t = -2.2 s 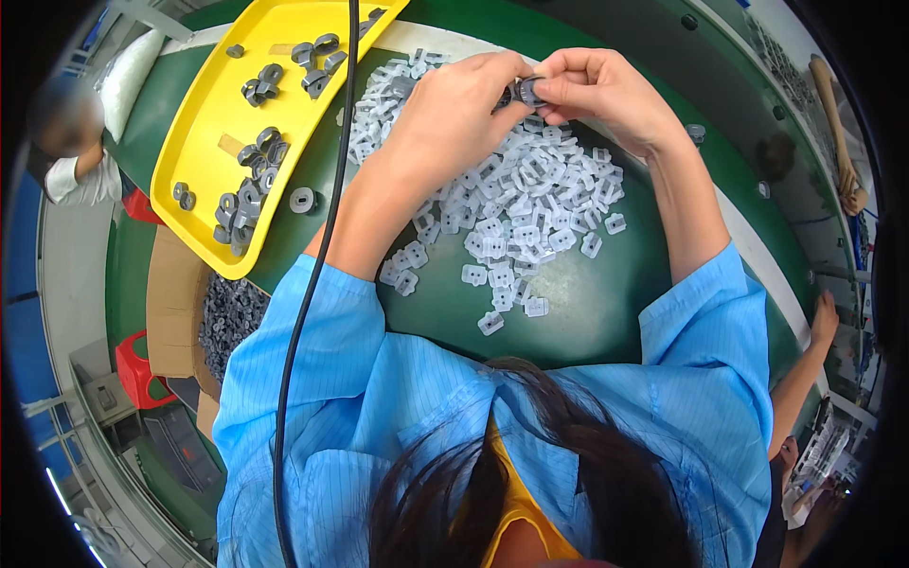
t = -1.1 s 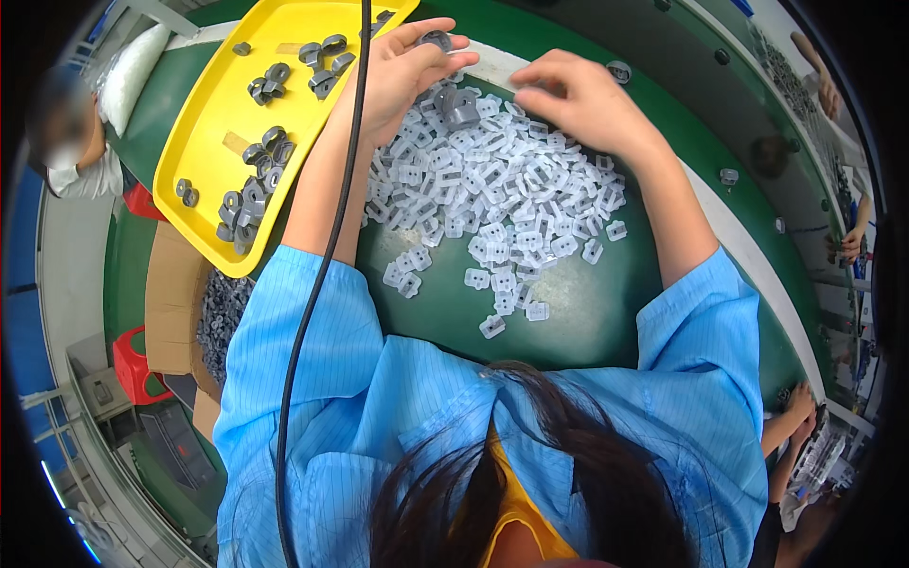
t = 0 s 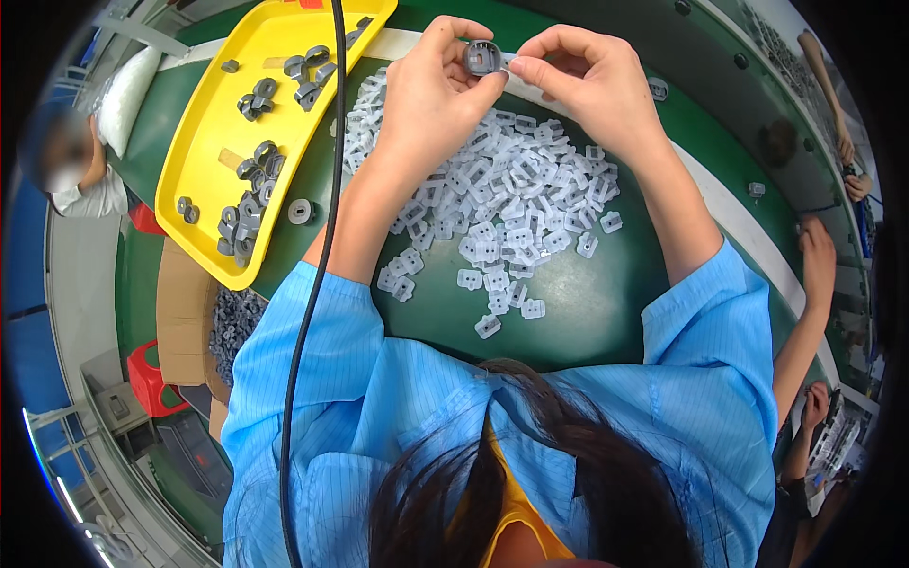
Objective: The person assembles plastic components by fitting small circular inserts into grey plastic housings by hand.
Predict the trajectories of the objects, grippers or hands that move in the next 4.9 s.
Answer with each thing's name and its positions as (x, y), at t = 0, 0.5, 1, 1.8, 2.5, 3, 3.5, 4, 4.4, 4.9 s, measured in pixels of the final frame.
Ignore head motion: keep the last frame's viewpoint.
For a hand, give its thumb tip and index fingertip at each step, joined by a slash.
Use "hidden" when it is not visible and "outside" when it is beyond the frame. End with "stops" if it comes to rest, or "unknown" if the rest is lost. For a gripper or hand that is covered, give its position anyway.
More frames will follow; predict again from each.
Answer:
grey plastic housing: (483, 58) (517, 62) (501, 68) (504, 83) (654, 120) (751, 171) stops
grey plastic housing: hidden hidden hidden hidden (447, 58) (445, 75) (459, 59) (462, 74) (477, 74) (488, 79)
grey plastic housing: hidden hidden hidden hidden hidden hidden (471, 78) (485, 76) (458, 89) (465, 96)
translucent plastic insert: hidden hidden hidden hidden hidden hidden (539, 83) (552, 76) (488, 70) hidden
left hand: (499, 78)/(482, 42) (506, 90)/(504, 49) (499, 83)/(481, 52) (520, 112)/(510, 70) (472, 58)/(469, 39) (436, 34)/(469, 38) (472, 71)/(480, 39) (475, 100)/(475, 43) (488, 88)/(469, 55) (502, 97)/(492, 63)
right hand: (514, 66)/(522, 63) (525, 62)/(534, 56) (500, 63)/(509, 73) (516, 90)/(516, 84) (543, 82)/(542, 66) (528, 82)/(531, 84) (548, 89)/(539, 72) (552, 81)/(550, 65) (496, 72)/(503, 70) (504, 71)/(503, 72)

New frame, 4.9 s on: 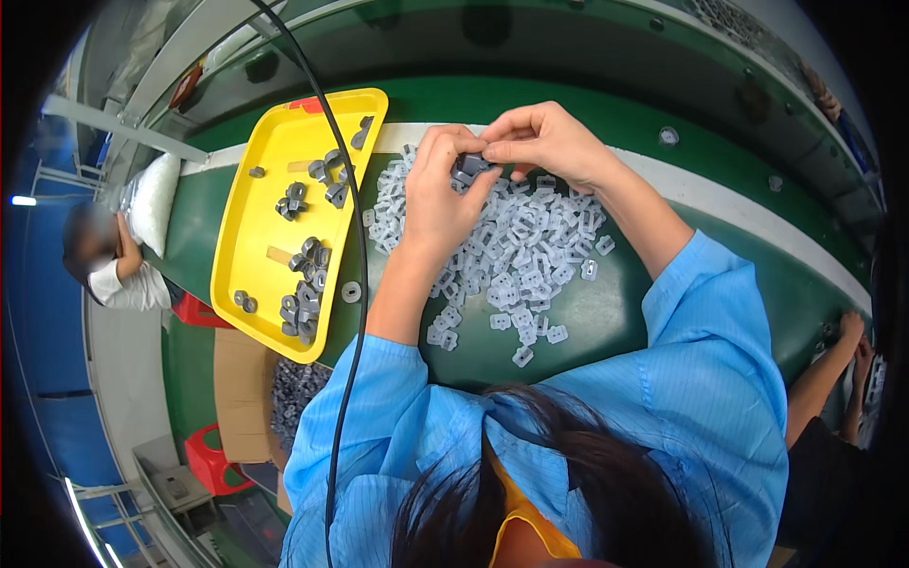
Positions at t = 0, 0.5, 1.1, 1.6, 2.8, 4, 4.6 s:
grey plastic housing: (473, 165) (470, 171) (471, 175) (483, 147) (696, 165) stops
grey plastic housing: (462, 177) (460, 179) (457, 182) (446, 169) (437, 163) (451, 142) (463, 145)
translucent plastic insert: hidden hidden hidden hidden (453, 147) (460, 131) (472, 140)
left hand: (490, 170)/(474, 146) (488, 167)/(479, 140) (487, 179)/(483, 153) (461, 170)/(450, 137) (466, 164)/(448, 136) (465, 149)/(440, 128) (475, 155)/(461, 133)
right hand: (485, 149)/(486, 148) (481, 148)/(480, 150) (487, 156)/(487, 158) (491, 136)/(482, 126) (458, 148)/(460, 144) (470, 135)/(475, 132) (471, 142)/(472, 138)

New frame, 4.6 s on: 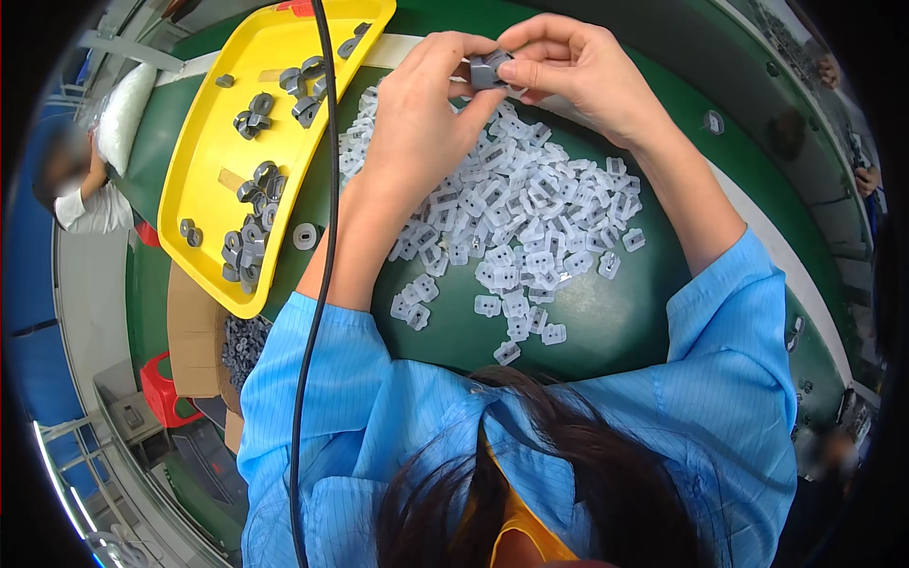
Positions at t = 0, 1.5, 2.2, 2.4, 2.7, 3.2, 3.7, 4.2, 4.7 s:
grey plastic housing: (490, 70) (503, 82) (560, 38) (571, 39) (588, 42) stops
grey plastic housing: hidden hidden (435, 55) (437, 63) (455, 69) (471, 74) (507, 95) (566, 30) (611, 39)
left hand: (502, 86)/(491, 54) (505, 102)/(503, 62) (459, 60)/(454, 39) (463, 81)/(442, 43) (479, 84)/(451, 51) (501, 79)/(466, 50) (525, 119)/(525, 83) (334, 58)/(313, 35) (340, 71)/(339, 67)
right hand: (502, 69)/(503, 65) (531, 66)/(514, 71) (564, 30)/(568, 17) (514, 73)/(524, 66) (515, 113)/(524, 105) (481, 69)/(481, 63) (526, 98)/(516, 89) (567, 29)/(570, 11) (500, 90)/(490, 65)

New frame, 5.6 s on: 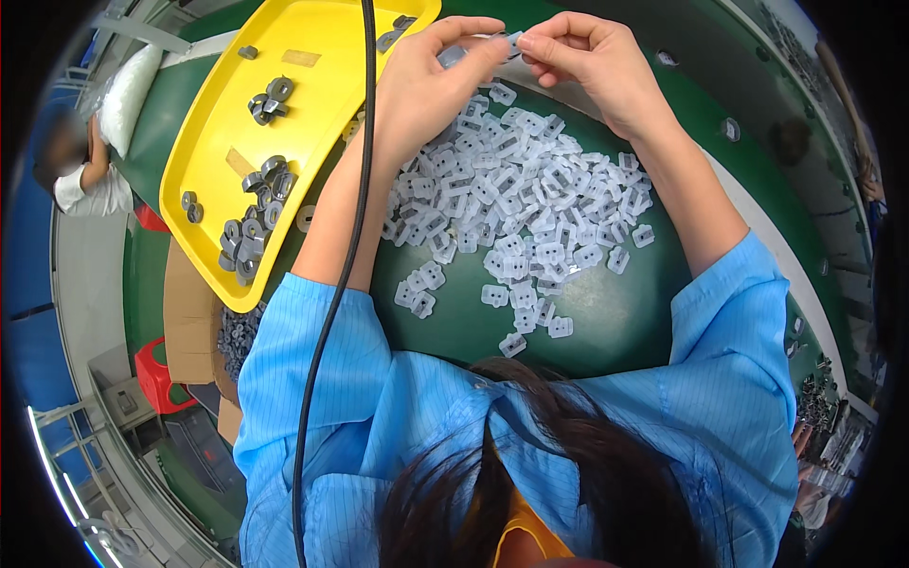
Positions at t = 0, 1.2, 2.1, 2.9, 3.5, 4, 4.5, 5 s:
grey plastic housing: (453, 57) (546, 64) (574, 30) (714, 109) stops
grey plastic housing: hidden (514, 82) (532, 78) (493, 49) (525, 52) (547, 69) (532, 98) (610, 31)
left hand: (499, 51)/(496, 34) (513, 80)/(511, 51) (516, 84)/(513, 50) (489, 60)/(474, 28) (507, 72)/(488, 38) (519, 89)/(515, 48) (525, 108)/(531, 63) (605, 124)/(583, 82)
right hand: (517, 41)/(519, 49) (537, 47)/(533, 48) (569, 35)/(570, 33) (526, 82)/(526, 69) (521, 46)/(513, 48) (529, 60)/(521, 63) (534, 90)/(530, 81) (608, 22)/(620, 7)

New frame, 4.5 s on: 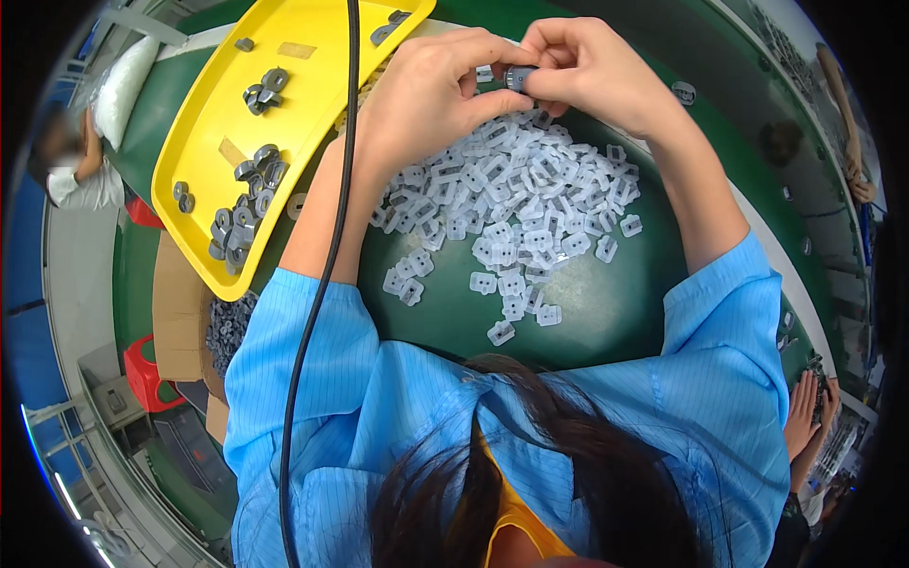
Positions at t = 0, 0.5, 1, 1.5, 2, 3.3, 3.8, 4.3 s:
grey plastic housing: (521, 80) (600, 29) (800, 224) stops
grey plastic housing: (590, 102) (591, 102) (495, 32) (491, 20) (528, 27) (532, 81) (540, 68) (575, 33)
grey plastic housing: hidden hidden (447, 76) (453, 70) (474, 81) hidden hidden (409, 51)
translucent plastic insert: hidden hidden (524, 107) (516, 37) (521, 26) hidden hidden hidden
left hand: (515, 100)/(522, 57) (594, 118)/(573, 78) (471, 6)/(485, 23) outside/(494, 16) (505, 6)/(516, 29) (520, 31)/(508, 41) (528, 57)/(513, 52) outside/(427, 2)
right hand: (525, 83)/(521, 74) (599, 21)/(612, 7) (541, 113)/(524, 93) (527, 50)/(528, 51) (527, 30)/(533, 30) (531, 65)/(516, 56) (535, 59)/(521, 49) (573, 39)/(573, 28)

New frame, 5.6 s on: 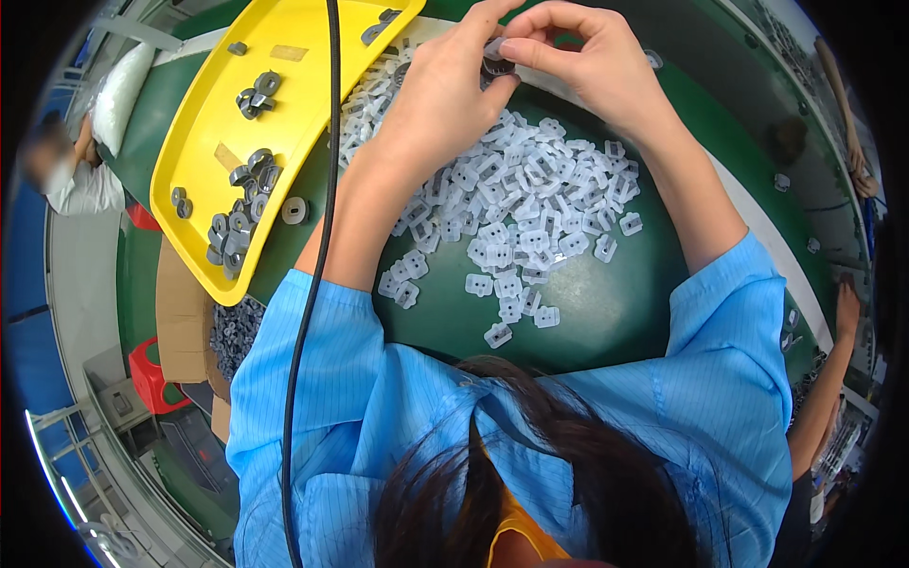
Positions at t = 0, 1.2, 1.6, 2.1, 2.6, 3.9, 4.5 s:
grey plastic housing: (497, 57) (521, 59) (550, 18) hidden hidden (679, 79) (679, 79)
grey plastic housing: hidden (482, 67) (489, 70) hidden hidden (495, 42) (516, 75)
grey plastic housing: hidden hidden hidden (426, 111) (436, 100) (458, 61) (475, 80)
left hand: (513, 68)/outside (525, 75)/(545, 29) (498, 81)/(485, 48) (433, 15)/(444, 27) (439, 106)/(453, 79) (508, 72)/(491, 24) (524, 99)/(530, 54)
right hand: (503, 50)/(512, 46) (519, 62)/(526, 59) (551, 19)/(544, 16) (582, 21)/(586, 12) (532, 59)/(546, 60) (504, 41)/(507, 42) (529, 72)/(520, 68)

